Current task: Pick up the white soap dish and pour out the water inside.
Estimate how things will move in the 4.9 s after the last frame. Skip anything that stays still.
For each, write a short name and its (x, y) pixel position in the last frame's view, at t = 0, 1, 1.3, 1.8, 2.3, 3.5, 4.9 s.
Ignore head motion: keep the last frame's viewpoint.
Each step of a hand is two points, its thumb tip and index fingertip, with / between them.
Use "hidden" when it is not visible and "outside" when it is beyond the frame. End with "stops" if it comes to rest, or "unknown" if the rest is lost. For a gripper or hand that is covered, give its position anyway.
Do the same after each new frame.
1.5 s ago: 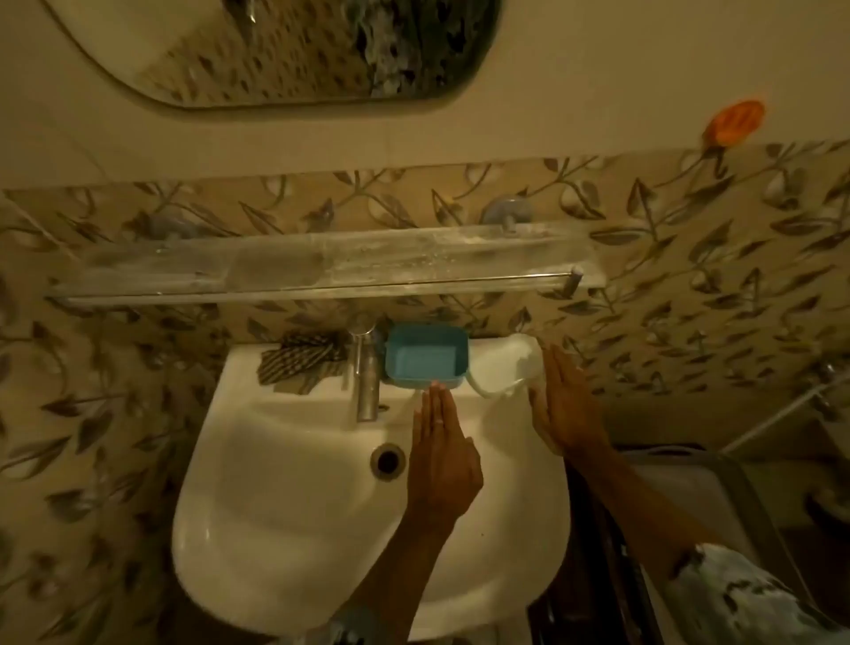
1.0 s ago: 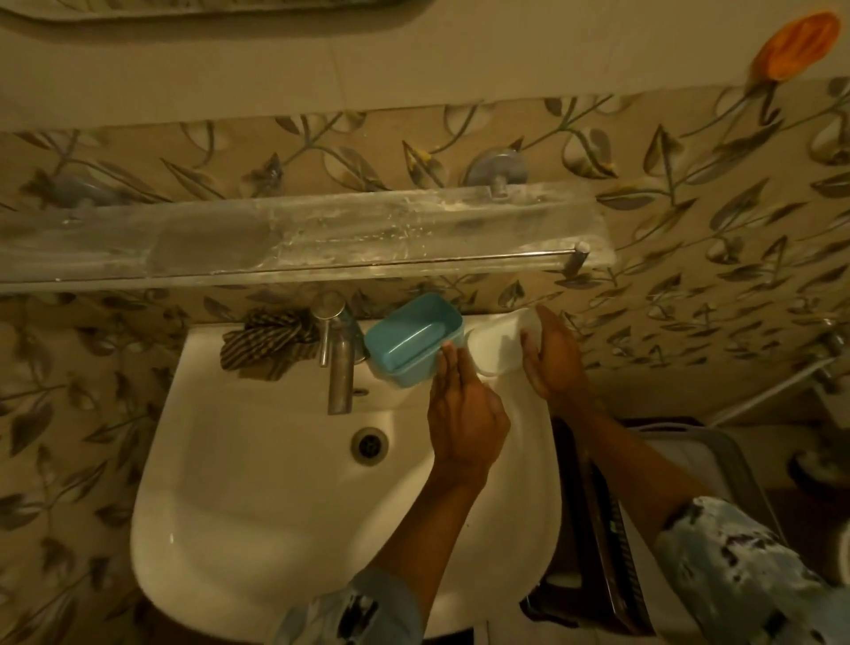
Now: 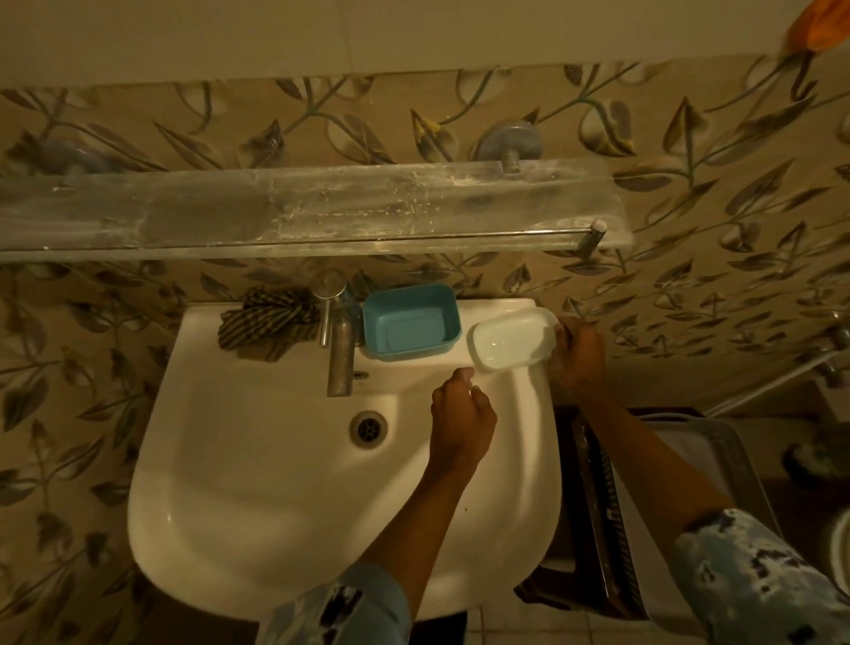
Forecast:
white soap dish: (513, 339) (450, 418) (420, 415) (429, 400) (421, 398) (395, 381) (439, 421)
left hand: (473, 388)/(474, 370) (403, 433)/(406, 408) (372, 433)/(384, 415) (309, 474)/(321, 470) (299, 490)/(313, 479) (300, 495)/(315, 484) (284, 458)/(299, 450)
right hand: (558, 325)/(548, 330) (487, 397)/(469, 395) (453, 392)/(438, 401) (459, 385)/(447, 377) (452, 382)/(439, 369) (423, 379)/(408, 348) (456, 420)/(448, 403)

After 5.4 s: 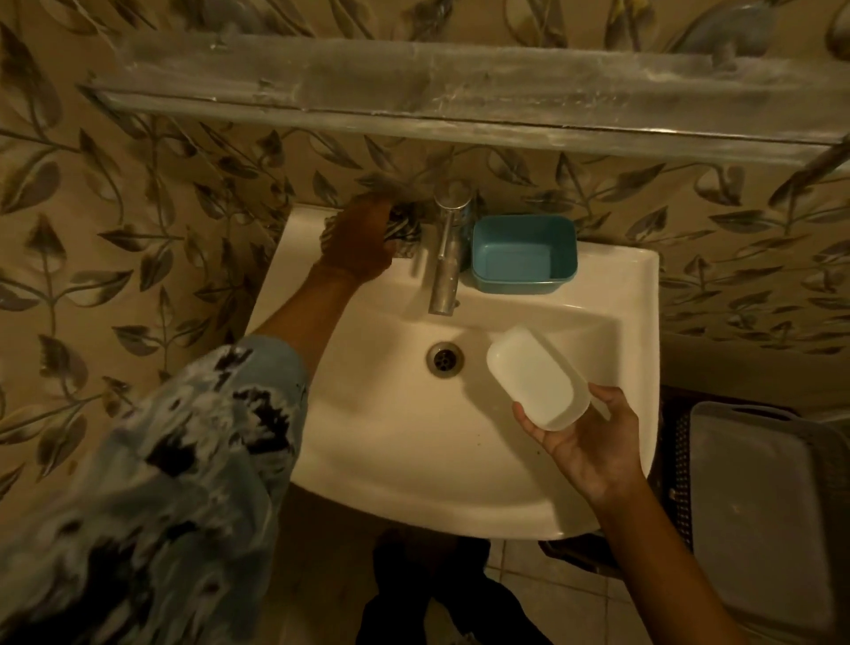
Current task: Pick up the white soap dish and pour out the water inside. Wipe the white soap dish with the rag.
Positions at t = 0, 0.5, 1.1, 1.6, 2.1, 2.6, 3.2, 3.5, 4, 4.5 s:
white soap dish: (537, 378) (555, 361) (470, 403) (500, 401) (518, 435) (540, 428) (544, 366) (543, 365) (525, 415) (555, 401)
striped rag: (393, 229) (370, 264) (420, 348) (519, 455) (514, 392) (515, 436) (510, 467) (519, 465) (494, 397) (523, 508)
left hand: (397, 238)/(399, 196) (356, 240)/(345, 251) (443, 341)/(438, 324) (502, 477)/(517, 485) (484, 418)/(524, 381) (515, 441)/(526, 406) (528, 417)/(553, 415) (530, 418)/(554, 409) (454, 402)/(504, 401) (535, 457)/(551, 463)
right hand: (579, 384)/(546, 368) (598, 371)/(552, 341) (503, 412)/(468, 364) (543, 405)/(483, 402) (544, 403)/(524, 379) (561, 410)/(547, 375) (572, 366)/(557, 325) (569, 371)/(555, 332) (539, 385)/(517, 364) (578, 393)/(571, 357)

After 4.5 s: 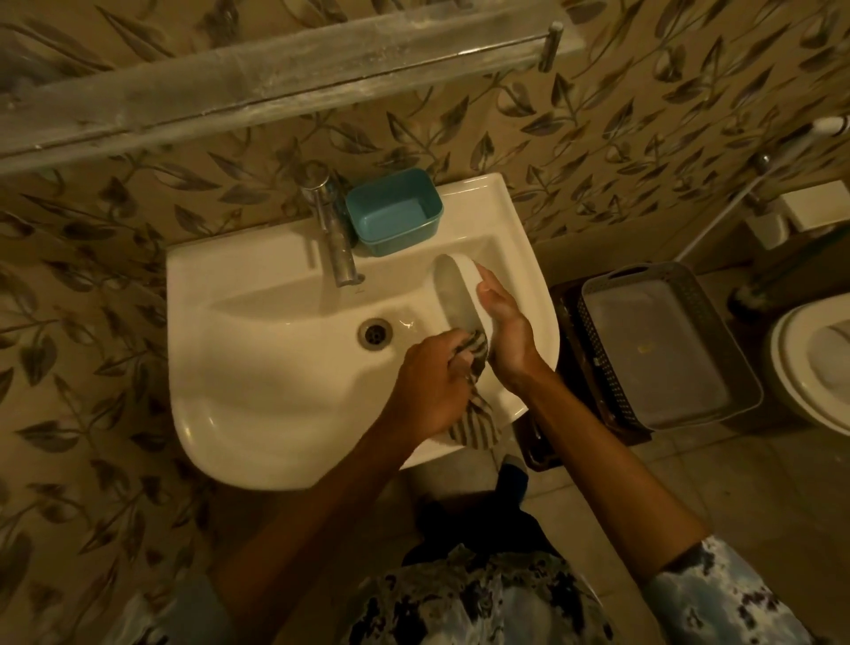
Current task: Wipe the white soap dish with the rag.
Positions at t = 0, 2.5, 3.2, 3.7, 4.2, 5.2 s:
white soap dish: (464, 303) (471, 287) (493, 309) (492, 319) (487, 345) (456, 342)
striped rag: (473, 392) (479, 350) (501, 319) (463, 372) (471, 328) (419, 373)
left hand: (465, 348)/(479, 349) (478, 346)/(490, 308) (497, 326)/(504, 307) (470, 342)/(497, 341) (460, 365)/(457, 326) (435, 332)/(435, 330)
right hand: (476, 287)/(461, 265) (491, 256)/(466, 254) (511, 289)/(479, 280) (509, 297)/(469, 288) (497, 314)/(461, 296) (427, 370)/(447, 281)

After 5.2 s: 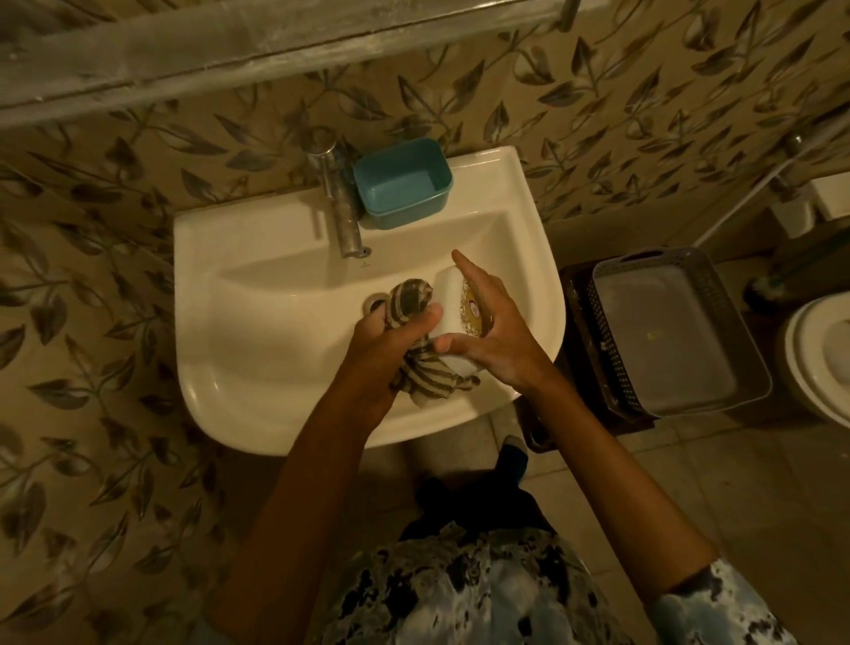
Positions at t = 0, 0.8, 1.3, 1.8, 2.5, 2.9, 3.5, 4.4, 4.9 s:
white soap dish: (458, 317) (483, 308) (466, 333) (461, 322) (454, 311) (467, 284) (457, 288) (434, 298) (422, 284)
striped rag: (420, 346) (448, 360) (427, 336) (418, 322) (399, 325) (430, 319) (428, 357) (425, 362) (394, 337)
left hand: (437, 305)/(438, 304) (446, 355)/(436, 308) (422, 293)/(424, 245) (422, 270)/(425, 230) (399, 279)/(415, 247) (422, 286)/(410, 241) (415, 303)/(410, 267) (408, 311)/(377, 270) (361, 274)/(341, 246)
right hand: (427, 342)/(452, 254) (498, 280)/(490, 270) (463, 295)/(469, 267) (456, 287)/(462, 253) (456, 291)/(460, 273) (484, 255)/(489, 245) (512, 231)/(499, 248) (443, 270)/(453, 237) (471, 265)/(468, 248)

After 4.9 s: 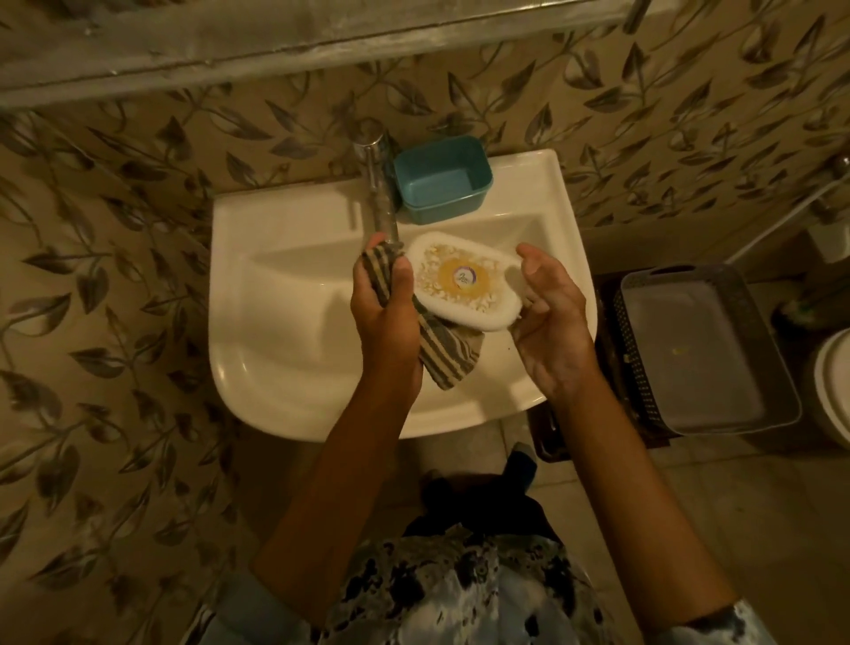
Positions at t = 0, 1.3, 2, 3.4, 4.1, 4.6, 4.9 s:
white soap dish: (464, 279) (496, 317) (494, 365) (495, 357) (498, 342) (479, 273) (477, 293)
striped rag: (430, 330) (442, 363) (450, 373) (483, 304) (482, 292) (456, 301) (382, 278)
left hand: (404, 264)/(384, 236) (452, 300)/(465, 276) (455, 295)/(470, 293) (491, 315)/(504, 271) (496, 309)/(506, 261) (494, 338)/(516, 292) unknown
right hand: (517, 263)/(512, 247) (516, 232)/(519, 249) (510, 258)/(481, 289) (492, 292)/(450, 290) (492, 285)/(449, 279) (508, 254)/(462, 252) unknown

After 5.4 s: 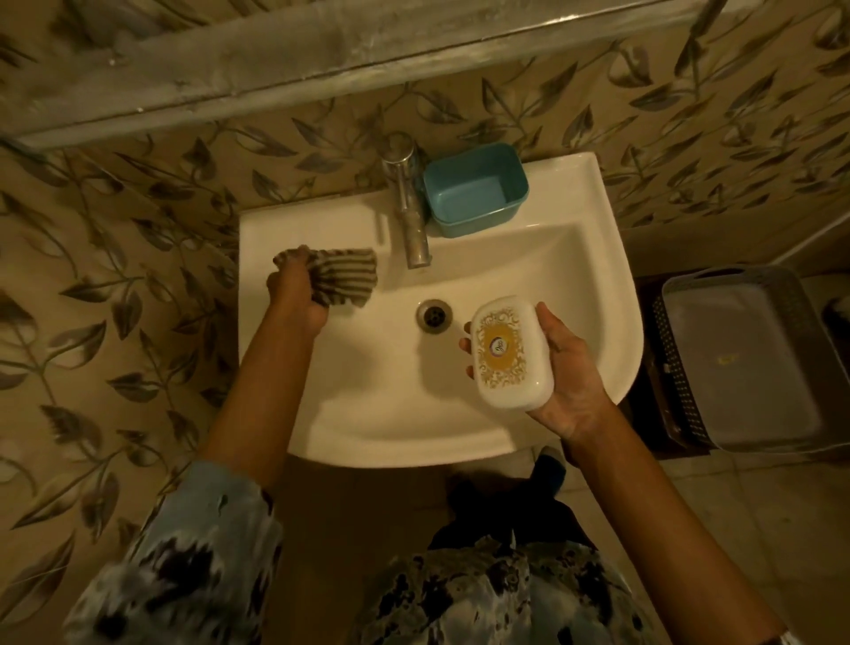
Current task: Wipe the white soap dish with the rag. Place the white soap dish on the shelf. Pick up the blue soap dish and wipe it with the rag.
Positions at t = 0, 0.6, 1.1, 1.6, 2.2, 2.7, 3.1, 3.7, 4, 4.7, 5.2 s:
white soap dish: (510, 352) (511, 356) (430, 265) (233, 23) (263, 23) (269, 37) stops
blue soap dish: (475, 189) (475, 189) (475, 189) (475, 189) (475, 189) (475, 189) (475, 189) (504, 220) (548, 241) (525, 298) (503, 250)
striped rag: (332, 274) (355, 225) (324, 218) (324, 218) (324, 218) (324, 218) (324, 218) (355, 216) (369, 221) (382, 276) (577, 268)
left hand: (308, 251)/(320, 255) (330, 232)/(324, 236) (326, 230)/(349, 200) (168, 31)/(147, 29) (246, 69)/(213, 30) (162, 69)/(154, 54) (337, 279)/(339, 266) (365, 255)/(339, 198) (367, 261)/(349, 203) (370, 255)/(366, 255) (579, 319)/(542, 258)
right hand: (536, 307)/(486, 311) (536, 307)/(486, 309) (393, 252)/(414, 178) (268, 74)/outside (319, 52)/(329, 13) (425, 85)/(424, 71) (501, 231)/(497, 196) (512, 212)/(518, 222) (559, 245)/(565, 222) (570, 288)/(555, 291) (575, 281)/(551, 272)

